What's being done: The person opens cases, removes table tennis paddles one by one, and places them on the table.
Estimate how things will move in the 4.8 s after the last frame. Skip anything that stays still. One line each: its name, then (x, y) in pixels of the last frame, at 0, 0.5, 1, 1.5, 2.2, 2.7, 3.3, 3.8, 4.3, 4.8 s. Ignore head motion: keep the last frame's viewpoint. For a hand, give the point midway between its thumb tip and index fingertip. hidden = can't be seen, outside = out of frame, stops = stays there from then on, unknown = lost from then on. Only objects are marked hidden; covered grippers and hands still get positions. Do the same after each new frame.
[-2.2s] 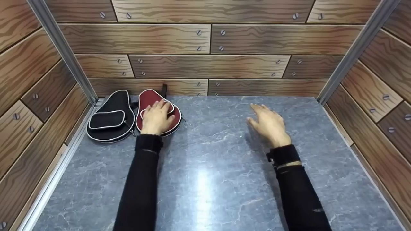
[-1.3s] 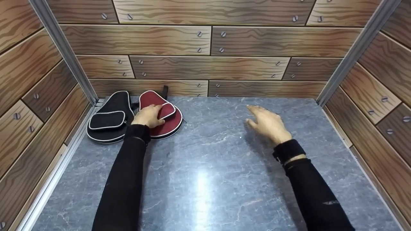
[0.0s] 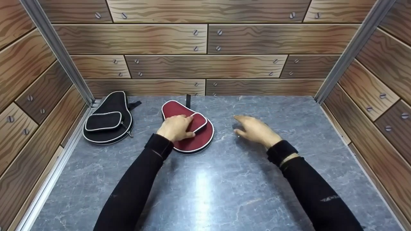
red paddle case with white trim: (189, 128) (198, 132) (201, 133) (202, 133) (202, 129) (202, 129) (202, 129) (204, 134) (209, 140) (212, 143)
left hand: (200, 129) (208, 135) (211, 137) (210, 134) (209, 131) (209, 131) (212, 130) (215, 134) (218, 143) (225, 143)
right hand: (238, 126) (233, 134) (232, 140) (235, 139) (235, 141) (232, 150) (232, 149) (242, 140) (244, 133) (241, 129)

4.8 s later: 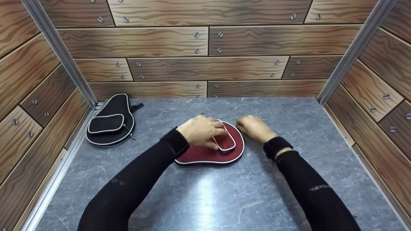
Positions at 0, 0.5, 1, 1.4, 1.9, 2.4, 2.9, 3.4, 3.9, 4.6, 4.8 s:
red paddle case with white trim: (213, 144) (213, 143) (212, 143) (211, 141) (205, 136) (202, 133) (201, 133) (202, 133) (202, 135) (210, 139) (211, 139)
left hand: (227, 144) (232, 152) unknown
right hand: (243, 131) (242, 130) (243, 130) (243, 130) (242, 131) (238, 134) (232, 139) (227, 144) (230, 141) (236, 133) (236, 131)

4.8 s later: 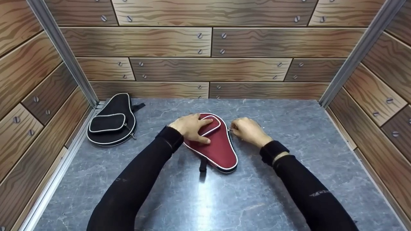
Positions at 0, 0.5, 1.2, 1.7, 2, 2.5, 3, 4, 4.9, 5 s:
red paddle case with white trim: (212, 141) (213, 139) (212, 138) (207, 134) (204, 131) (199, 127) stops
right hand: (238, 133) (236, 129) (236, 131) (235, 133) (235, 134) (236, 136) (238, 141) (230, 151) (226, 151) (228, 149)

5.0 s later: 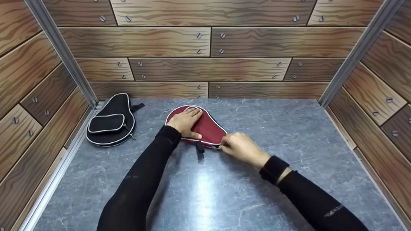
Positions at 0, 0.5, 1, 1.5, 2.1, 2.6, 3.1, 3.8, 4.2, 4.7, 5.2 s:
red paddle case with white trim: (197, 126) (201, 132) (210, 142) (210, 142) (209, 143) (208, 141) (208, 139) (197, 138) (188, 134) (182, 132) (180, 133)
left hand: (208, 127) (212, 133) (219, 144) (221, 148) (222, 156) (220, 154) (218, 149) (197, 136) (182, 133) (170, 137) (173, 141)
right hand: (227, 149) (239, 139) (242, 136) (244, 139) (247, 139) (244, 140) (238, 144) (232, 147) (229, 147) stops

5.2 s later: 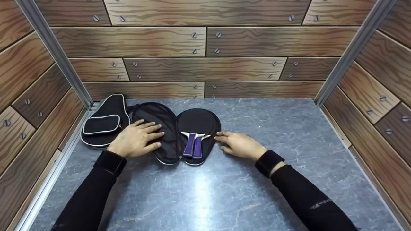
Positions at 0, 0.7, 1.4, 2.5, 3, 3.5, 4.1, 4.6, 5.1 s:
black table tennis paddle with purple handle: (195, 126) (195, 126) (195, 125) (195, 124) (196, 121) (197, 118) (206, 113) (221, 105) (238, 101)
left hand: (169, 142) (174, 149) (174, 150) unknown
right hand: (224, 145) (218, 141) (196, 155) (200, 149) (204, 141) (210, 132) (219, 126) (237, 118) (254, 112)

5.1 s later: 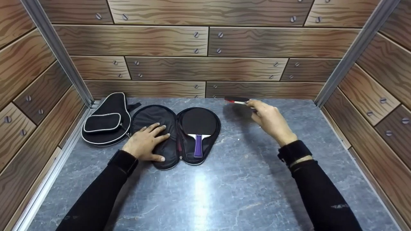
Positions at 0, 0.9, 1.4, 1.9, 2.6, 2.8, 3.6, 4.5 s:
black table tennis paddle with purple handle: (240, 101) (267, 103) (279, 104) (288, 104) (294, 106) (296, 107) (300, 111) (301, 113)
right hand: (255, 113) (280, 111) (290, 112) (299, 113) (305, 118) (306, 120) (311, 130) (315, 134)

